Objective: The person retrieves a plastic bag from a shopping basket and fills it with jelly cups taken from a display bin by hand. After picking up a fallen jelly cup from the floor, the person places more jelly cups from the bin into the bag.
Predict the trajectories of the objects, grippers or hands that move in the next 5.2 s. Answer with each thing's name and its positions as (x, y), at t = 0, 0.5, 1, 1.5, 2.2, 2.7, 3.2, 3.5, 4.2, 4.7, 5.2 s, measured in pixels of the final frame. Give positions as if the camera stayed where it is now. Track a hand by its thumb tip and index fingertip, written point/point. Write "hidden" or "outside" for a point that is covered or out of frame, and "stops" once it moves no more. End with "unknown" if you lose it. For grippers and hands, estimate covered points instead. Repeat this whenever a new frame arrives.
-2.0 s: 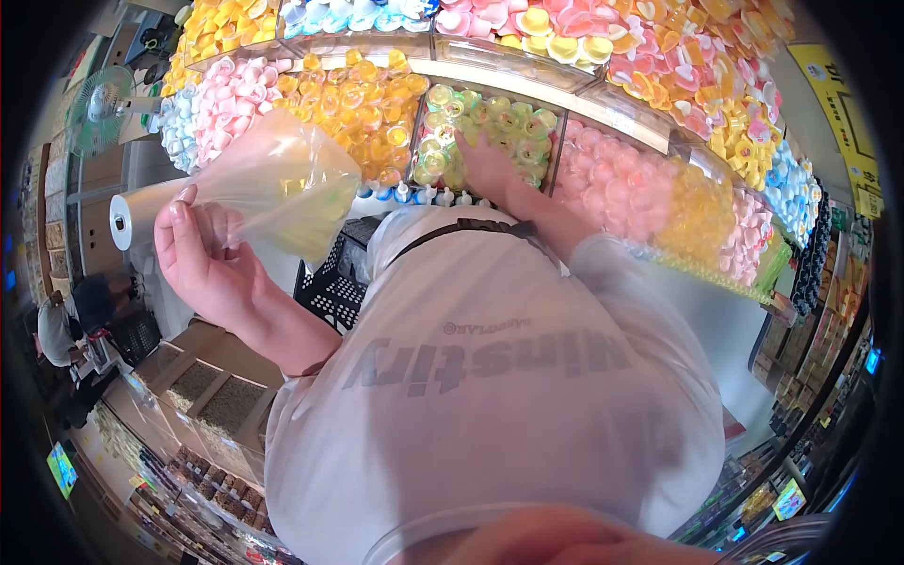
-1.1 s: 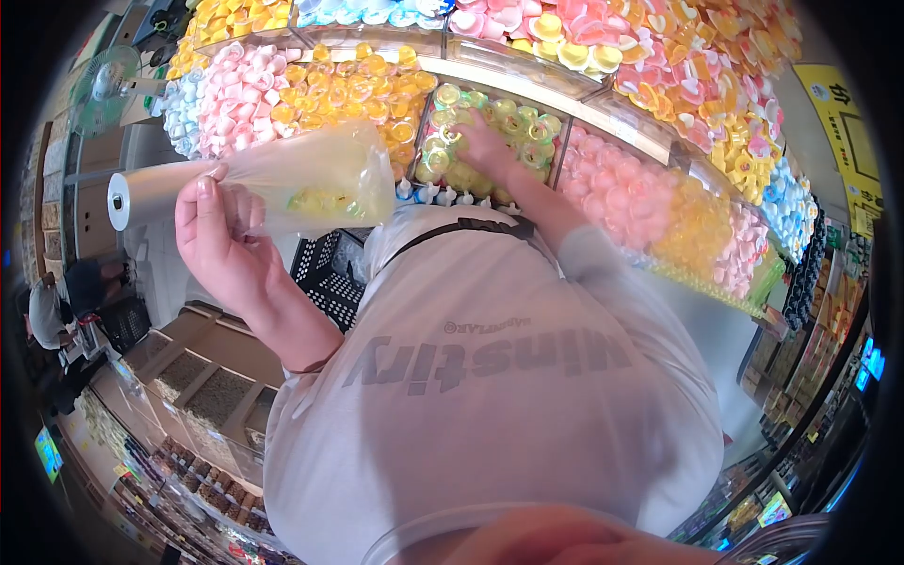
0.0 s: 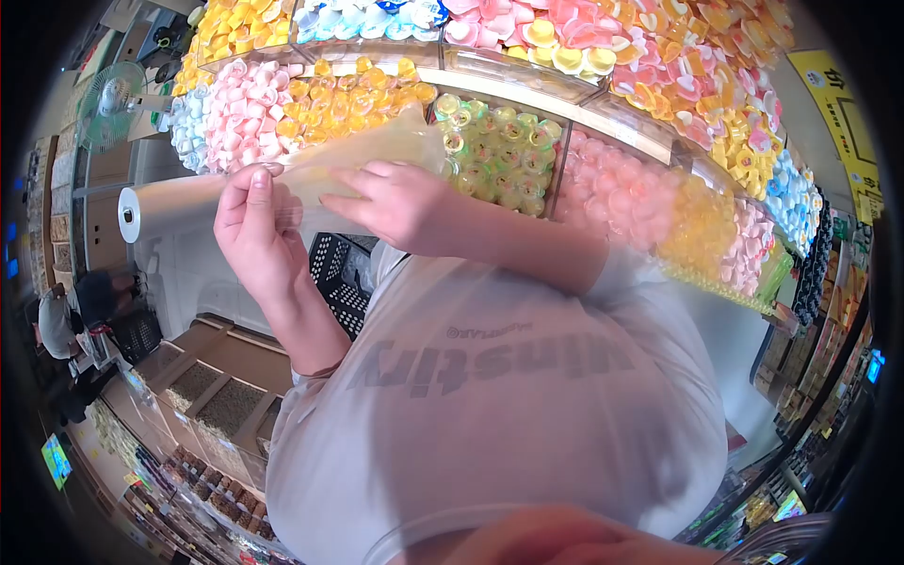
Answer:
clear plastic bag: (360, 158) (322, 213) (335, 201) (341, 195) (350, 187) (388, 167) (399, 173) (384, 169) (378, 116) (358, 105) (365, 104)
handful of green jelly cups: hidden hidden hidden hidden (486, 147) (392, 197) (406, 165) hidden hidden hidden hidden
left hand: (260, 171)/(274, 165) (228, 214)/(245, 208) (238, 207)/(255, 200) unknown
right hand: (367, 213)/(338, 201) (440, 121)/(453, 93) (441, 186)/(431, 162) (462, 172)/(441, 160) (493, 171)/(486, 145) (385, 177)/(373, 170) (414, 149)/(404, 129) (402, 178)/(396, 134) (512, 154)/(521, 130) (455, 145)/(453, 104) (453, 132)/(461, 108)

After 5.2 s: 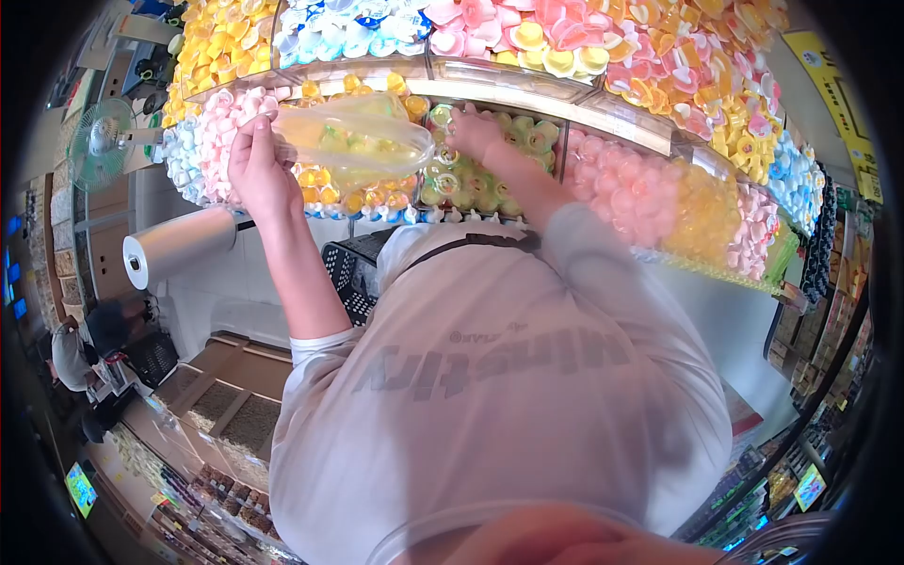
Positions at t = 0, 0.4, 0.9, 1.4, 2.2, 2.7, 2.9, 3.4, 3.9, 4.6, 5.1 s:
clear plastic bag: (356, 137) (355, 138) (353, 144) (340, 153) (346, 146) (349, 145) (351, 145) (350, 148) (355, 152) (330, 135) (347, 140)
handful of green jelly cups: hidden hidden (459, 131) (348, 136) hidden hidden hidden hidden hidden hidden hidden
handful of green jelly cups: hidden hidden hidden hidden hidden hidden hidden hidden (473, 148) (323, 130) hidden
left hand: (261, 121)/(272, 115) (268, 117)/(279, 109) (270, 113)/(281, 109) (301, 113)/(309, 108) (267, 113)/(274, 107) (270, 115)/(277, 107) (272, 115)/(280, 108) (273, 119)/(281, 112) (277, 120)/(285, 113) (282, 115)/(287, 108) (268, 110)/(274, 105)
right hand: (449, 143)/(455, 117) (452, 138)/(455, 115) (451, 140)/(456, 118) (347, 106)/(335, 107) (455, 195)/(440, 148) (467, 196)/(437, 167) (469, 198)/(440, 167) (463, 185)/(444, 160) (473, 159)/(470, 134) (330, 147)/(310, 125) (501, 170)/(500, 133)

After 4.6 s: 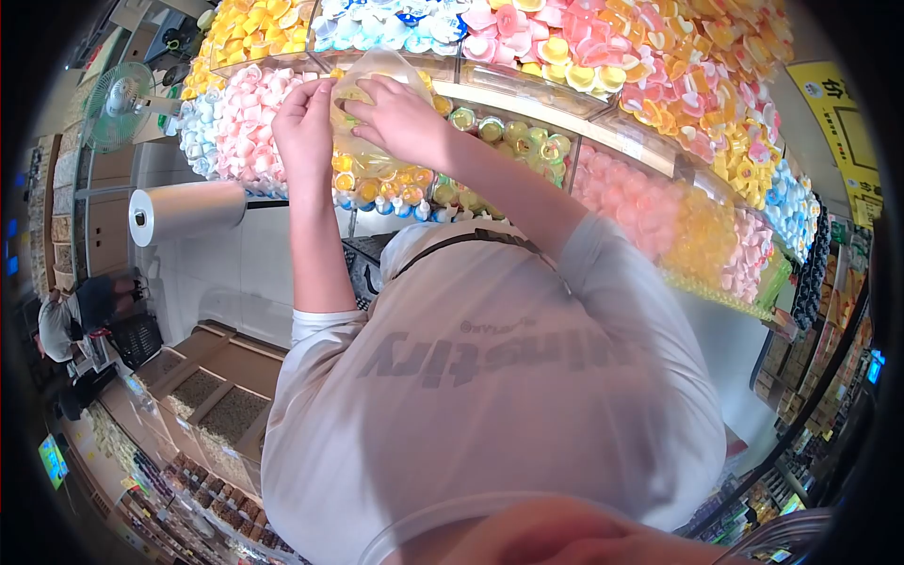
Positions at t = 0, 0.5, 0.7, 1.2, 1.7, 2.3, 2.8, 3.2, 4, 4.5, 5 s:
clear plastic bag: (374, 106) (388, 115) (390, 115) (386, 113) (386, 113) (386, 113) (386, 113) (382, 117) (366, 111) (368, 118) (386, 126)
handful of green jelly cups: hidden hidden hidden hidden hidden hidden (522, 142) (499, 162) (409, 131) (380, 111) hidden
left hand: (325, 84)/(330, 79) (310, 78)/(316, 76) (317, 84)/(316, 82) (314, 97)/(282, 79) (420, 162)/(427, 145) (448, 169)/(452, 156) (428, 167)/(423, 140) (443, 172)/(442, 160) (421, 176)/(422, 169) (412, 174)/(413, 167) (308, 196)/(305, 188)
right hand: (363, 125)/(347, 100) (515, 175)/(518, 139) (515, 178)/(521, 135) (518, 182)/(522, 142) (524, 181)/(513, 145) (516, 168)/(512, 141) (519, 148)/(522, 132) (501, 170)/(496, 153) (389, 108)/(382, 120) (381, 108)/(375, 70) (451, 99)/(438, 93)

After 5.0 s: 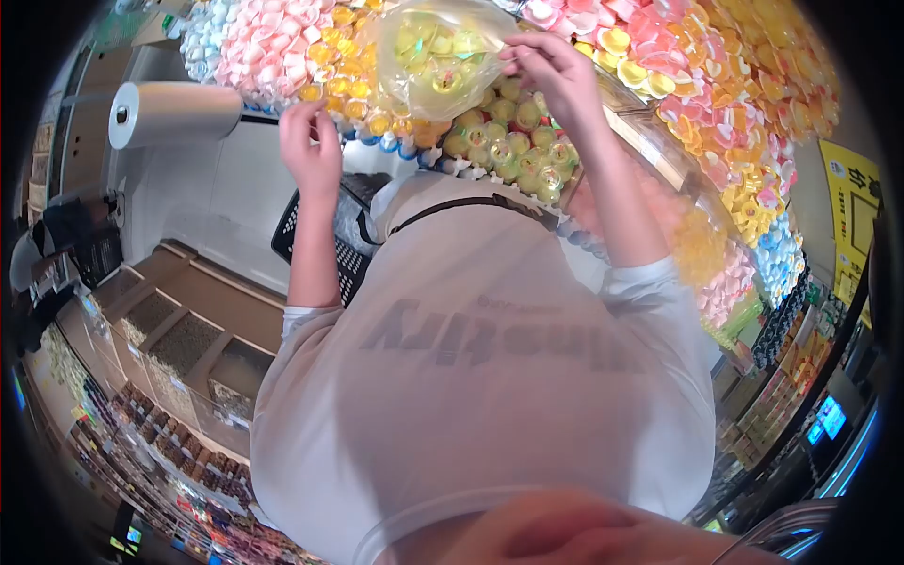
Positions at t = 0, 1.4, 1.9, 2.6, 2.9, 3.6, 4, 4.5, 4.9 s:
black shopping basket: (328, 243) (332, 252) (340, 292) (317, 286) (320, 278) (339, 244) (303, 213) stops
single green jelly cup: hidden (371, 180) (372, 176) (351, 227) (403, 264) hidden hidden hidden hidden
left hand: (324, 113)/(324, 103) (390, 329)/(376, 322) (381, 352)/(372, 354) (379, 349)/(371, 347) (366, 328)/(362, 325) (384, 244)/(382, 237) (499, 157)/(509, 142) (500, 164)/(505, 146) (498, 162)/(494, 145)
right hand: (522, 51)/(508, 41) (420, 189)/(420, 186) (382, 182)/(375, 174) (365, 215)/(358, 221) (407, 245)/(403, 255) (568, 168)/(568, 137) (555, 188)/(556, 145) (551, 173)/(553, 136) (557, 164)/(572, 146)

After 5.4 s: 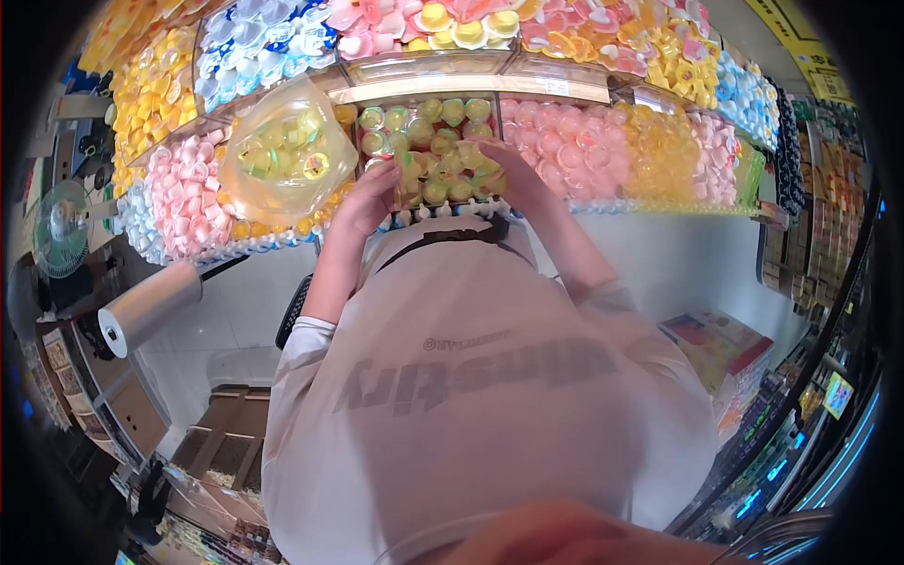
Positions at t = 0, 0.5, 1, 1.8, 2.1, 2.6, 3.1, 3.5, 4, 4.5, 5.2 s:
handful of green jelly cups: (405, 172) (469, 163) (378, 236) (219, 184) (234, 162) (231, 165) hidden hidden hidden hidden hidden
handful of green jelly cups: (483, 165) (505, 180) (448, 175) (263, 211) (256, 185) (257, 169) hidden hidden hidden hidden hidden
handful of green jelly cups: hidden hidden hidden hidden hidden hidden hidden hidden (450, 168) (449, 149) (448, 123)
left hand: (408, 170)/(417, 165) (461, 147)/(482, 140) (385, 247)/(395, 214) (231, 183)/(212, 176) (227, 170)/(224, 161) (235, 180)/(216, 172) (245, 217)/(229, 210) (405, 189)/(410, 168) (410, 170)/(416, 153) (421, 171)/(421, 153) (437, 530)/outside
right hand: (483, 146)/(469, 142) (521, 162)/(502, 154) (442, 154)/(421, 157) (231, 205)/(236, 208) (231, 197)/(247, 182) (269, 216)/(272, 195) (479, 145)/(473, 141) (445, 191)/(435, 159) (450, 182)/(450, 166) (432, 149)/(441, 143) (442, 126)/(448, 113)

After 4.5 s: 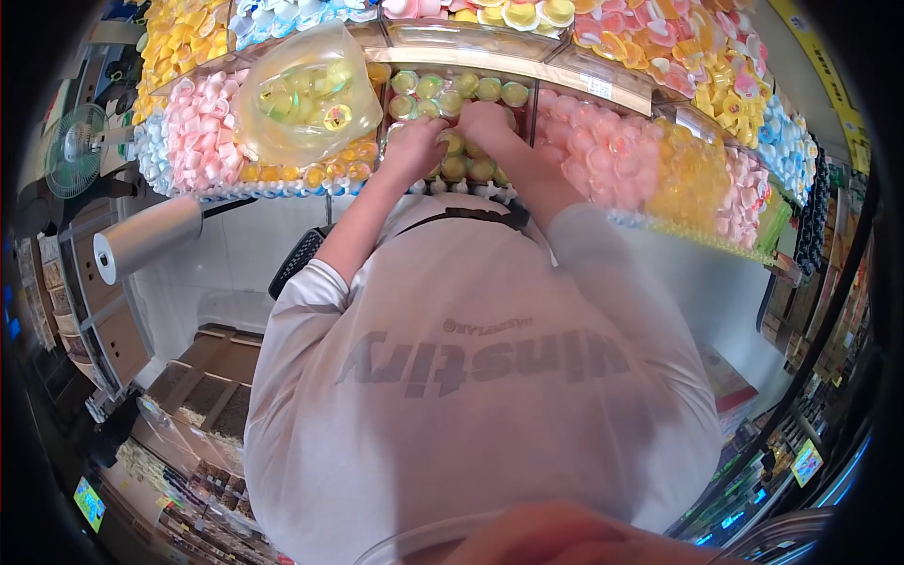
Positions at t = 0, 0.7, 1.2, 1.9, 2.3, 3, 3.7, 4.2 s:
handful of green jelly cups: (478, 127) (483, 101) (340, 204) hidden hidden hidden hidden hidden
left hand: (445, 143)/(449, 125) (376, 536)/outside (316, 202)/(355, 173) (275, 80)/(265, 62) (261, 74)/(255, 56) (414, 173)/(422, 162) (438, 133)/(435, 111) (436, 123)/(440, 101)
right hand: (460, 124)/(471, 119) (475, 103)/(484, 90) (361, 235)/(319, 196) (491, 162)/(497, 145) (480, 154)/(488, 111) (457, 147)/(473, 119) (472, 141)/(477, 121) (467, 133)/(477, 127)

